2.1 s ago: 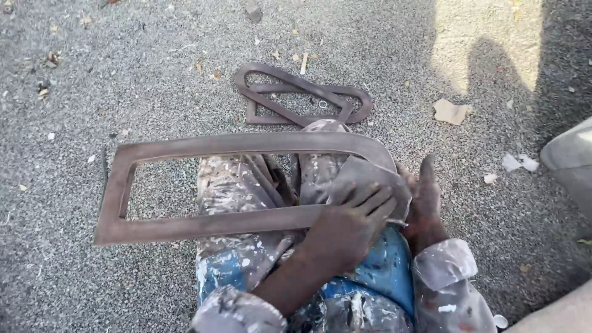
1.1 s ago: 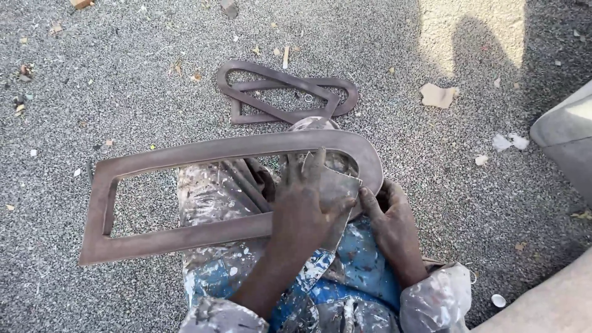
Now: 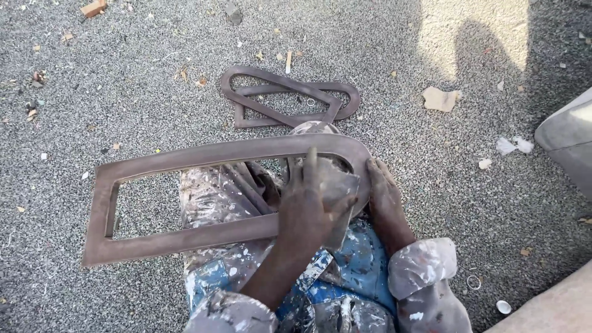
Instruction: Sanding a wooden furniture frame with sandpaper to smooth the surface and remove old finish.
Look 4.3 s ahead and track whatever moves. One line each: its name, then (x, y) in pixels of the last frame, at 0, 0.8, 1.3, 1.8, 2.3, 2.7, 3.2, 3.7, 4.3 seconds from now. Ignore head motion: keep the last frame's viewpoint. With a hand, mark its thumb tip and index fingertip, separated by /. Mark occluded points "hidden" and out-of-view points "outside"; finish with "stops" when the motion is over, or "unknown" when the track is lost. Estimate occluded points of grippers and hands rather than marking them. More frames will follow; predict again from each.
long brown arched wooden frame: (231, 194) (220, 200) (209, 203) (214, 204) (207, 208) (248, 193) (234, 194) (236, 196) (251, 187)
folded gray sandpaper: (328, 199) (327, 192) (265, 169) (301, 228) (195, 266) (117, 287) (115, 260) (122, 233) (139, 190)
left hand: (354, 196)/(314, 144) (352, 194)/(313, 143) (276, 157)/(249, 134) (314, 254)/(321, 211) (221, 279)/(198, 237) (148, 293)/(115, 259) (126, 275)/(116, 246) (132, 248)/(123, 220) (170, 191)/(158, 172)
right hand: (356, 155)/(357, 153) (358, 174)/(354, 159) (341, 160)/(342, 160) (361, 206)/(362, 172) (239, 252)/(238, 221) (279, 237)/(280, 207) (154, 280)/(155, 239) (143, 284)/(155, 254) (225, 176)/(226, 146)

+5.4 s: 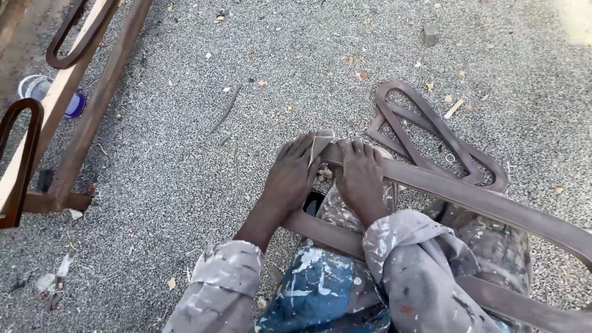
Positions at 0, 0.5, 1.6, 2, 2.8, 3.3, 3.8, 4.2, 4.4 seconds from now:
long brown arched wooden frame: (444, 229) (437, 233) (437, 224) (442, 239) (443, 234) (457, 238) (444, 239) stops
folded gray sandpaper: (316, 148) (311, 159) (282, 192) (295, 215) (237, 190) (277, 190) stops
left hand: (320, 166)/(316, 147) (316, 176)/(312, 156) (286, 211)/(283, 179) (323, 245)/(322, 209) (231, 180)/(233, 198) (355, 202)/(358, 178) (401, 185)/(407, 162) (411, 192)/(407, 169) (444, 206)/(441, 182)
right hand: (336, 169)/(340, 144) (335, 171)/(341, 148) (410, 191)/(419, 161) (509, 243)/(527, 220) (543, 309)/(587, 291) (418, 265)/(422, 248) (459, 211)/(466, 186) (482, 229)/(493, 203) (460, 220)/(472, 193)

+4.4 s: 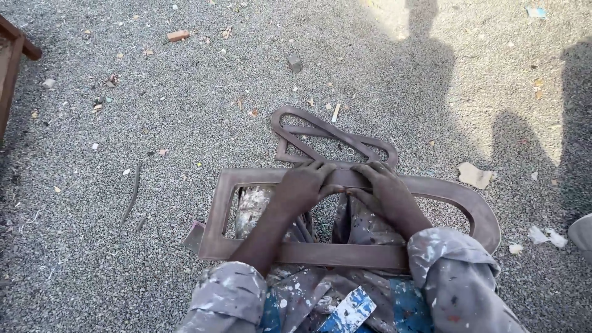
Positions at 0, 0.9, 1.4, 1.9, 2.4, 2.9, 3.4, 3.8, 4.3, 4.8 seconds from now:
long brown arched wooden frame: (350, 216) (354, 214) (337, 220) (301, 223) (296, 223) (307, 218) (291, 223) (297, 211) (301, 210) (309, 216)
left hand: (336, 188)/(329, 169) (328, 188)/(309, 168) (356, 191)/(340, 171) (406, 194)/(398, 173) (425, 208)/(412, 189) (366, 273)/(357, 241) (236, 282)/(232, 249) (233, 267)/(232, 240) (275, 255)/(263, 231) (257, 270)/(253, 252)
right hand: (354, 193)/(354, 169) (383, 191)/(387, 168) (445, 207)/(451, 177) (426, 215)/(435, 173) (442, 200)/(429, 203) (446, 204)/(436, 206) (302, 278)/(301, 246) (317, 263)/(317, 233) (293, 257)/(316, 236) (306, 267)/(315, 242)

